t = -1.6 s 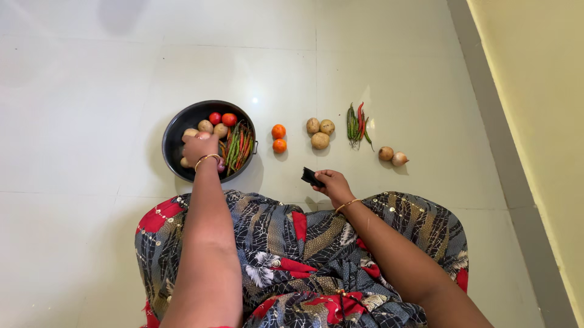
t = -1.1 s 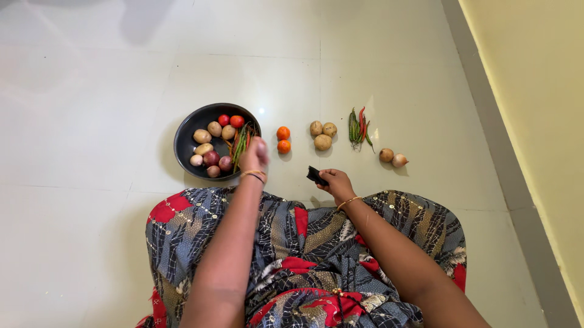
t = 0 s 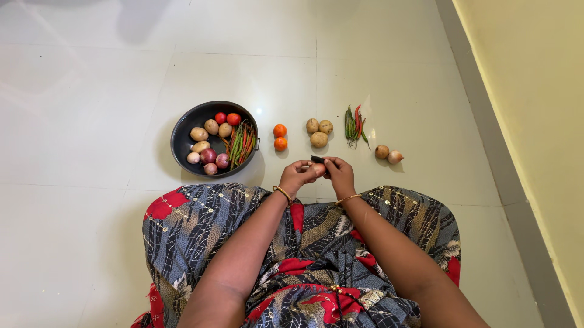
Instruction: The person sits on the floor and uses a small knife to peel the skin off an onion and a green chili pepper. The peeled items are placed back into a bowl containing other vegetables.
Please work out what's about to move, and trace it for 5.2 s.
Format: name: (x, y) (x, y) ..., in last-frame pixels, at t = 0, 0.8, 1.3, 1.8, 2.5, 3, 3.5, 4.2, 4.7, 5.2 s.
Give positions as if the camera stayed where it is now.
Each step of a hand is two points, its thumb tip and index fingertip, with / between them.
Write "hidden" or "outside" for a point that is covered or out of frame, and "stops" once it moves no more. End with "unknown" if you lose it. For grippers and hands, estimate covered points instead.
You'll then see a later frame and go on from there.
left hand: (317, 170)/(315, 164) (315, 169)/(310, 164) (318, 173)/(314, 165) (310, 165)/(302, 161) (317, 173)/(311, 165) (318, 173)/(311, 167) (318, 175)/(312, 166) (322, 179)/(317, 171) (313, 168)/(305, 162) (320, 176)/(316, 169)

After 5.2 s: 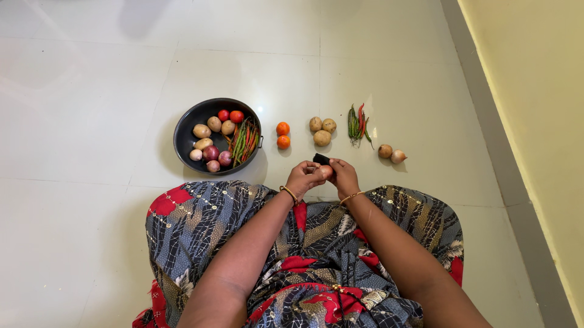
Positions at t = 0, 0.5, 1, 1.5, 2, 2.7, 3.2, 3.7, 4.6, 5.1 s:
small pale pink onion: (326, 171) (314, 165) (321, 167) (312, 164) (322, 169) (315, 167) (325, 167) (311, 165) (310, 164) (324, 170)
left hand: (323, 174)/(319, 167) (316, 164)/(308, 161) (319, 169)/(313, 162) (314, 165)/(305, 160) (319, 170)/(314, 164) (316, 167)/(308, 162) (319, 168)/(316, 163) (314, 164)/(311, 158) (313, 164)/(304, 160) (322, 170)/(316, 164)

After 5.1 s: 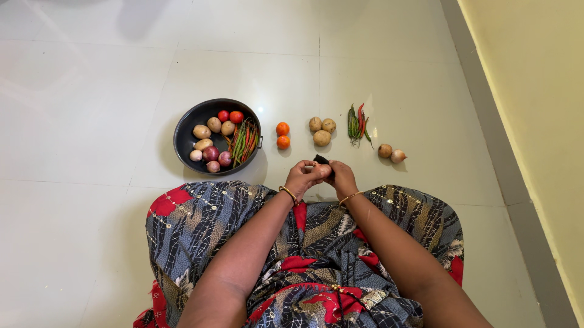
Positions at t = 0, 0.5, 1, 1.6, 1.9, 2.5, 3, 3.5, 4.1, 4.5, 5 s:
small pale pink onion: (324, 170) (311, 165) (323, 171) (310, 165) (314, 169) (321, 167) (315, 170) (321, 166) (318, 171) (324, 168) (315, 168)
left hand: (321, 171)/(316, 164) (313, 164)/(304, 161) (322, 172)/(316, 165) (312, 164)/(303, 161) (317, 168)/(309, 163) (319, 168)/(313, 161) (318, 171)/(315, 161) (319, 168)/(314, 159) (320, 172)/(314, 164) (322, 171)/(317, 162) (318, 169)/(309, 161)
right hand: (332, 161)/(325, 165) (322, 167)/(321, 159) (332, 162)/(326, 161) (321, 169)/(322, 166) (324, 164)/(324, 161) (333, 162)/(327, 161) (326, 164)/(324, 162) (331, 162)/(327, 163) (326, 161)/(324, 159) (334, 161)/(328, 163) (327, 165)/(325, 162)

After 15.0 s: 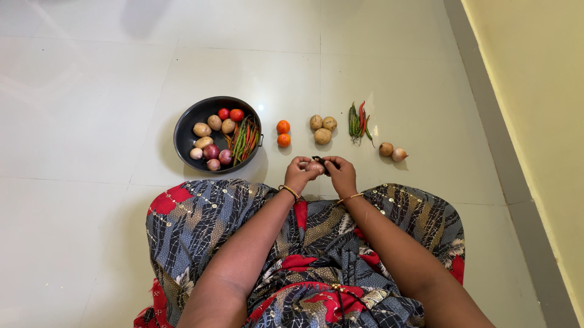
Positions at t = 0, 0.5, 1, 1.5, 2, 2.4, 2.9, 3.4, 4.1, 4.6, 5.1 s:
small pale pink onion: (315, 168) (312, 161) (317, 165) (316, 167) (312, 162) (306, 158) (305, 159) (314, 160) (315, 171) (317, 162) (302, 159)
left hand: (319, 170)/(308, 160) (304, 154)/(309, 160) (315, 162)/(318, 159) (314, 161)/(320, 162) (313, 160)/(312, 154) (308, 158)/(300, 155) (309, 160)/(301, 157) (310, 158)/(313, 159) (319, 168)/(321, 167) (317, 164)/(314, 156) (309, 160)/(296, 155)
right hand: (326, 161)/(323, 160) (324, 163)/(321, 162) (329, 161)/(325, 160) (327, 161)/(323, 156) (325, 163)/(321, 162) (318, 167)/(318, 165) (319, 165)/(318, 161) (324, 163)/(322, 161) (324, 162)/(321, 157) (328, 162)/(323, 161) (317, 168)/(316, 164)

